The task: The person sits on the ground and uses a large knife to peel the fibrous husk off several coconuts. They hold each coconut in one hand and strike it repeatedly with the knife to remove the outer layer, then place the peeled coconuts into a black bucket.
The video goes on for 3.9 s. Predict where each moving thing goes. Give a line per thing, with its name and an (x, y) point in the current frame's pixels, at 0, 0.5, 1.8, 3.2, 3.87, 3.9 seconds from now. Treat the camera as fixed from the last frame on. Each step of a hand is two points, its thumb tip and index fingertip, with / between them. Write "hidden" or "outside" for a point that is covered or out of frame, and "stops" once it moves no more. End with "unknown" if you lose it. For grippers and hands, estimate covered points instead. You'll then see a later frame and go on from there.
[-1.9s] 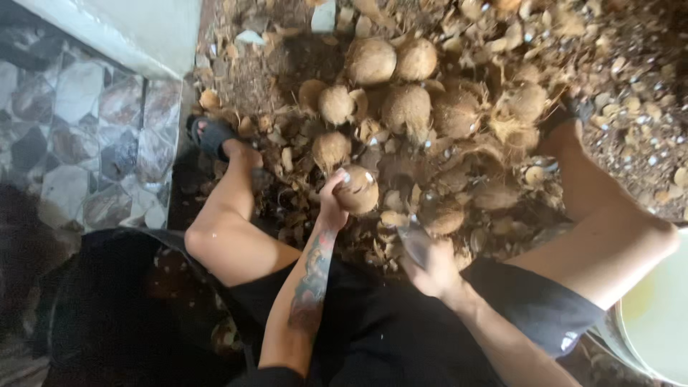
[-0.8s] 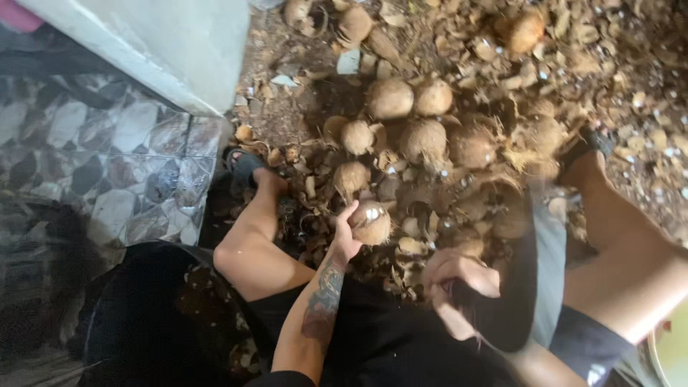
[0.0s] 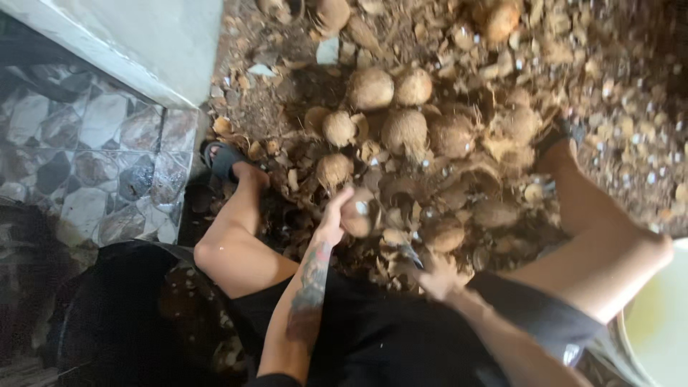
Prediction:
large curved knife with black handle: (406, 245) (435, 233) (421, 265) (413, 243) (418, 227) (421, 218)
left hand: (355, 189)/(355, 193) (344, 193)/(355, 193) (343, 193)/(346, 186) (339, 199)/(348, 193) (331, 187)/(349, 189) (332, 184)/(348, 187)
right hand: (399, 281)/(412, 277) (421, 274)/(419, 272) (395, 281)/(397, 276) (390, 265)/(404, 284) (420, 267)/(424, 277) (419, 262)/(424, 272)

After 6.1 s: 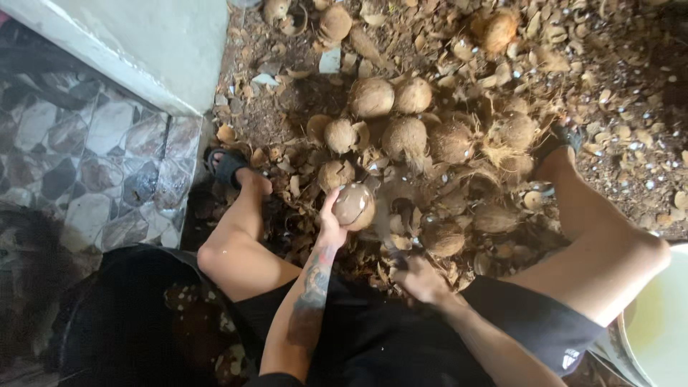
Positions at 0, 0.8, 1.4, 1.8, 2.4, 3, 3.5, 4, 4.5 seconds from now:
brown coconut with white nicks: (354, 206) (350, 204) (361, 211) (356, 210) (358, 213) (372, 224) (359, 215) (363, 215) (357, 210)
large curved knife with black handle: (389, 241) (407, 225) (407, 251) (390, 242) (391, 248) (489, 220) (419, 235) (420, 263) (405, 255)
left hand: (336, 193)/(346, 189) (329, 191)/(343, 189) (340, 195)/(355, 192) (342, 193)/(347, 193) (348, 198)/(354, 196) (355, 197)/(372, 201) (337, 193)/(353, 196) (356, 192)/(357, 192) (345, 196)/(355, 196)
right hand: (399, 278)/(403, 288) (410, 278)/(413, 285) (400, 289)/(409, 306) (394, 280)/(401, 289) (398, 281)/(405, 287) (447, 276)/(452, 279) (404, 280)/(422, 284) (405, 280)/(412, 299) (407, 283)/(408, 289)

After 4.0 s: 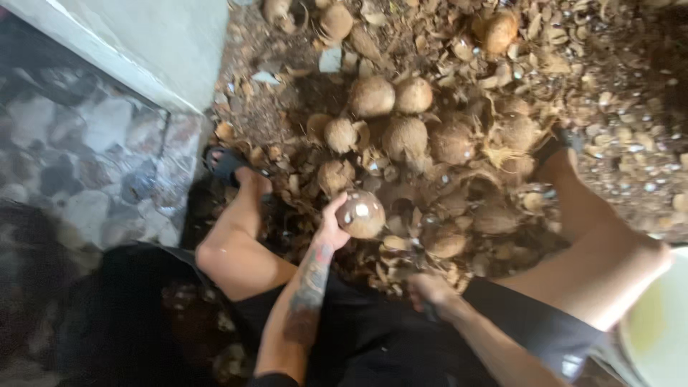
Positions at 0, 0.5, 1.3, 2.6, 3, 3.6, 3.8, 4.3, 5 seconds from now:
large curved knife with black handle: (418, 263) (404, 255) (412, 234) (429, 226) (394, 243) (416, 269) (415, 220) (409, 238) (394, 241)
left hand: (355, 192)/(355, 192) (344, 196)/(353, 196) (333, 193)/(347, 193) (340, 195)/(354, 196) (348, 193)/(351, 192) (340, 195)/(352, 190) (335, 193)/(347, 192) (348, 196)/(354, 197) (333, 195)/(352, 190)
right hand: (403, 280)/(410, 300) (405, 284)/(407, 290) (416, 281)/(416, 288) (418, 273)/(425, 284) (398, 274)/(398, 282) (405, 282)/(411, 289) (414, 274)/(422, 285) (408, 277)/(412, 296) (398, 285)/(403, 299)

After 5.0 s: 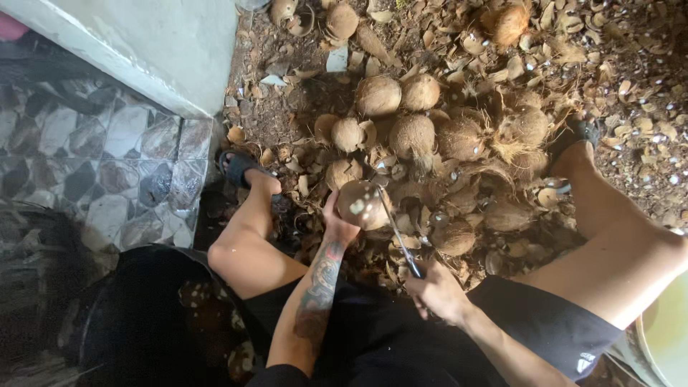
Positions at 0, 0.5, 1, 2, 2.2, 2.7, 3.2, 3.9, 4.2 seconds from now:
brown coconut with white nicks: (362, 204) (362, 209) (363, 214) (359, 206) (357, 210) (365, 219) (364, 207) (351, 206) (360, 208)
large curved knife with black handle: (401, 241) (403, 245) (522, 347) (414, 218) (522, 317) (459, 212) (400, 236) (579, 302) (559, 370)
left hand: (341, 194)/(360, 189) (346, 190)/(352, 190) (349, 195)/(362, 200) (337, 193)/(351, 191) (340, 199)/(351, 194) (345, 200)/(363, 199) (348, 196)/(359, 196) (320, 194)/(350, 184) (344, 195)/(353, 196)
right hand: (404, 285)/(410, 299) (404, 285)/(416, 305) (417, 292)/(419, 289) (417, 273)/(419, 276) (417, 294)/(415, 286) (432, 265)/(430, 270) (404, 271)/(408, 282) (449, 304)/(460, 307) (512, 325)/(517, 334)

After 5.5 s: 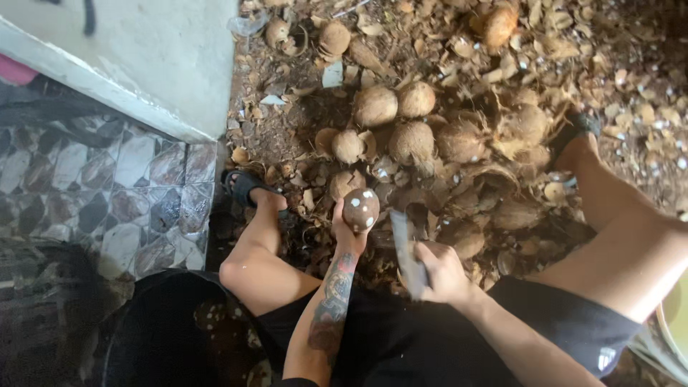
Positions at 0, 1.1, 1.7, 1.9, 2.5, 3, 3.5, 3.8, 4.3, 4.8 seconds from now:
brown coconut with white nicks: (360, 209) (366, 222) (369, 226) (369, 225) (362, 217) (361, 228) (371, 234) (369, 225) (371, 236) (372, 239)
large curved knife with black handle: (407, 258) (429, 258) (443, 280) (423, 241) (417, 227) (423, 241) (437, 231) (406, 269) (424, 249) (437, 168)
left hand: (342, 196)/(352, 200) (351, 208)/(358, 212) (358, 209)/(371, 219) (359, 207)/(368, 214) (352, 203)/(366, 205) (341, 226)/(369, 209) (356, 220)/(372, 208) (357, 211)/(365, 216) (358, 216)/(371, 223) (371, 218)/(377, 226)
right hand: (413, 279)/(412, 269) (428, 275)/(425, 263) (439, 287)/(441, 275) (429, 283)/(427, 270) (430, 280)/(431, 262) (432, 286)/(431, 270) (436, 275)/(440, 264) (428, 296)/(426, 275) (433, 278)/(431, 248) (436, 203)/(449, 188)

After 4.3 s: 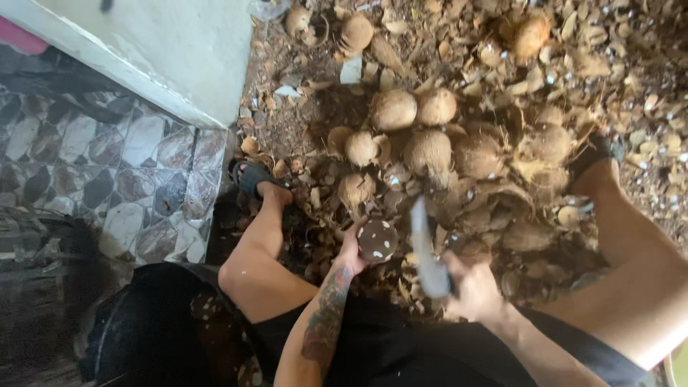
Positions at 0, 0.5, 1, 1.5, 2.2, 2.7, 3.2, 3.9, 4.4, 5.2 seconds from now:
brown coconut with white nicks: (376, 241) (378, 245) (371, 228) (241, 203) (217, 300) hidden hidden hidden hidden hidden
large curved knife with black handle: (430, 261) (451, 179) (450, 160) hidden hidden hidden (435, 217) (455, 173) (464, 191) (429, 257)
fibrous brown coconut: (357, 189) (357, 189) (357, 189) (357, 189) (357, 189) (357, 189) (357, 189) (361, 190) (353, 193) (378, 219)
left hand: (366, 220)/(378, 227) (379, 223)/(383, 231) (364, 209)/(371, 216) (191, 212)/(218, 200) (166, 316)/(191, 297) (137, 342)/(165, 315) (159, 197)/(173, 180) (379, 182)/(349, 185) (344, 174)/(345, 190) (359, 206)/(363, 205)
right hand: (437, 293)/(437, 262) (447, 215)/(462, 201) (442, 193)/(462, 174) (257, 233)/(249, 183) (201, 276)/(219, 269) (179, 294)/(186, 283) (393, 163)/(386, 156) (445, 216)/(464, 203) (455, 233)/(460, 227) (435, 305)/(438, 314)

